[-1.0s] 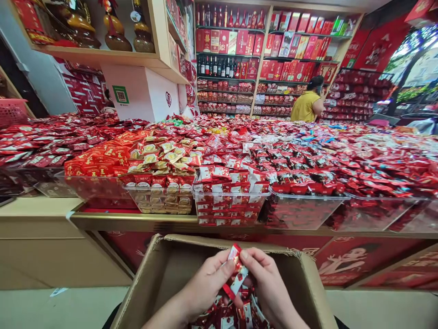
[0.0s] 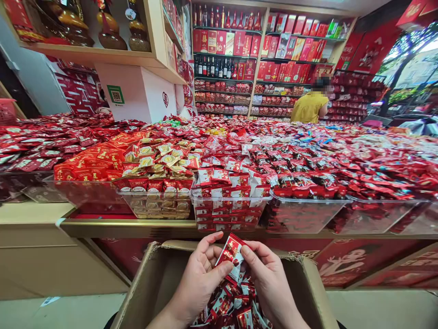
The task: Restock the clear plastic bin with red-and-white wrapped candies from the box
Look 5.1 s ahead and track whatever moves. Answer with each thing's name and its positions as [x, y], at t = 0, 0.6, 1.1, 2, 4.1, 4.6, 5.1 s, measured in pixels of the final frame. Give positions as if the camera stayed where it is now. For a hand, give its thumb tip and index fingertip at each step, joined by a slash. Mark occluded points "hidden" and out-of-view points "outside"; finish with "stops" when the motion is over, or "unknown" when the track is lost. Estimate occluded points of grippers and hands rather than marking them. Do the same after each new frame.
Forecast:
red-and-white wrapped candy: [231, 257] [225, 256] [215, 236] hidden hidden hidden hidden
left hand: [233, 262]/[224, 235] [216, 250]/[209, 235] [209, 239]/[193, 220] [213, 153]/[210, 153] unknown
right hand: [244, 250]/[239, 246] [235, 260]/[238, 240] [247, 266]/[248, 274] [256, 260]/[255, 254] unknown

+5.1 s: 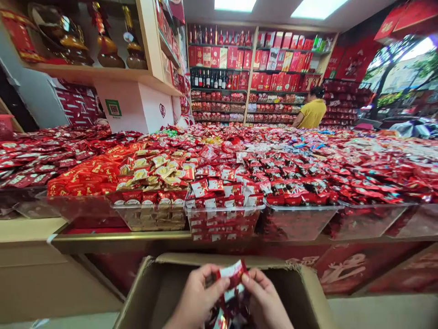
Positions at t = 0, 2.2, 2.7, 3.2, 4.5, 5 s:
red-and-white wrapped candy: [232, 278] [209, 186] [217, 195] [218, 193] stops
right hand: [245, 280]/[249, 289] [200, 173]/[203, 170] [211, 182]/[213, 180] [217, 189]/[219, 191] unknown

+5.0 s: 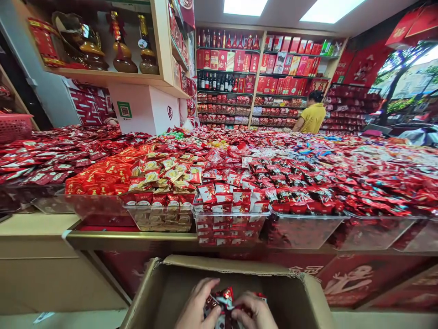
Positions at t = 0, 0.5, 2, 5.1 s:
open cardboard box: [227, 297] [227, 297] [227, 297] outside
red-and-white wrapped candy: hidden [254, 303] [195, 192] hidden
left hand: [220, 312]/[221, 278] [238, 311]/[235, 282] [190, 193]/[192, 177] [174, 269]/[172, 254]
right hand: [233, 309]/[232, 309] [257, 278]/[251, 278] [202, 189]/[194, 187] outside

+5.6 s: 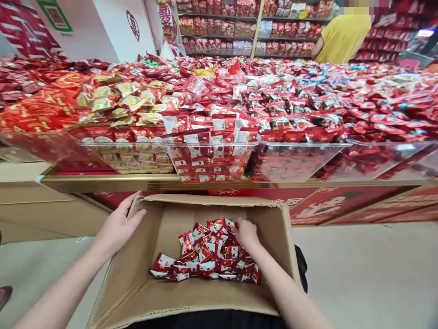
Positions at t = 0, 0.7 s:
open cardboard box: [198, 259] [189, 257]
left hand: [144, 208]/[140, 191] [201, 228]/[212, 226]
right hand: [235, 227]/[234, 223] [223, 233]/[221, 232]

